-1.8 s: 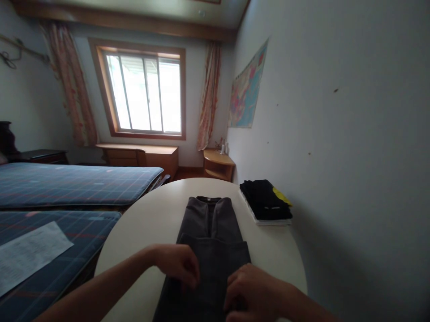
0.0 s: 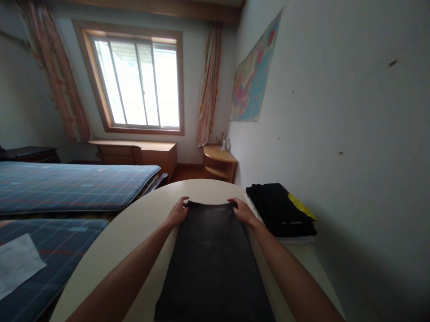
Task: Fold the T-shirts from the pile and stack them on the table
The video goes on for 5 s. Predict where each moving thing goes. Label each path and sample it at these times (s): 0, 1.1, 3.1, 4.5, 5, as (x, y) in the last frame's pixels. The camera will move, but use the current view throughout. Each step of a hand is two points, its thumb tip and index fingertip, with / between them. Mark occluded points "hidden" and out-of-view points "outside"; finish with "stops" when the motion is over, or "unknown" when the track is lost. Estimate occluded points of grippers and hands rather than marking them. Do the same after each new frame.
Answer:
dark gray T-shirt: (213, 264) (209, 257) (213, 316) (213, 305) (215, 287)
left hand: (188, 208)/(189, 199) (168, 289)/(170, 262) outside (191, 233)/(193, 226) (192, 215)/(190, 208)
right hand: (236, 208)/(227, 201) (224, 272)/(225, 249) outside (236, 237)/(236, 229) (241, 220)/(239, 211)

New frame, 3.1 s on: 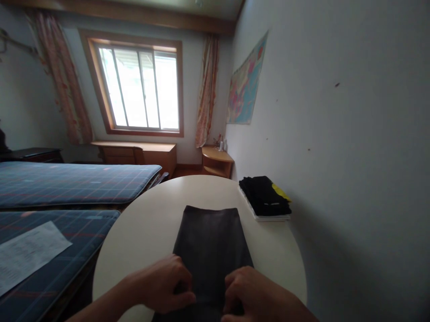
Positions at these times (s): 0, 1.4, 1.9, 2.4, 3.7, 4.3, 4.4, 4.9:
dark gray T-shirt: (211, 255) (211, 263) (212, 245) stops
left hand: (194, 291)/(187, 299) (194, 214)/(194, 210) (194, 197)/(193, 192) (189, 214)/(195, 202) (200, 205)/(211, 200) (199, 211)/(212, 206) (200, 210)/(213, 205) (199, 213)/(212, 207)
right hand: (225, 319)/(227, 317) (229, 217)/(230, 212) (232, 200)/(231, 194) (234, 209)/(232, 205) (237, 227)/(234, 220) (241, 219)/(239, 204) (238, 222)/(241, 203) (241, 217)/(239, 206)

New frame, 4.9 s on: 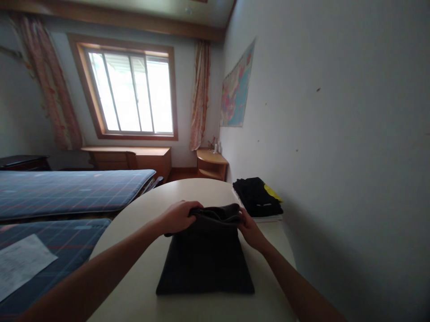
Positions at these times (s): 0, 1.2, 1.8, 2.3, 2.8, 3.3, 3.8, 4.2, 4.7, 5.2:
dark gray T-shirt: (206, 251) (199, 259) (200, 261) (203, 260) (204, 257) stops
left hand: (191, 218)/(204, 211) (173, 244)/(170, 243) (175, 246)/(170, 233) (174, 239)/(177, 229) (175, 234)/(177, 230) (177, 232)/(180, 228) (174, 230)/(179, 227) stops
right hand: (233, 220)/(231, 208) (236, 295)/(224, 264) (240, 275)/(234, 271) (237, 236)/(231, 230) (237, 231)/(230, 228) (215, 233)/(210, 220) (189, 262)/(192, 249) (190, 269)/(177, 260) (188, 253)/(178, 251) (180, 268)/(171, 267)

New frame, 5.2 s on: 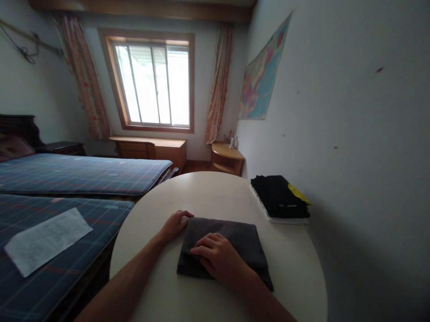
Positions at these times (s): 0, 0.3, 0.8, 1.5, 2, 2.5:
dark gray T-shirt: (224, 251) (224, 251) (224, 251) (224, 251) (224, 251) (228, 262)
left hand: (188, 220)/(194, 218) (188, 220)/(195, 218) (205, 220)/(210, 213) (214, 253)/(215, 222) (197, 219)/(199, 217) (205, 220)/(204, 214)
right hand: (198, 257)/(190, 255) (199, 266)/(190, 261) (201, 252)/(198, 259) (226, 250)/(232, 227) (215, 221)/(215, 216) (223, 232)/(222, 225)

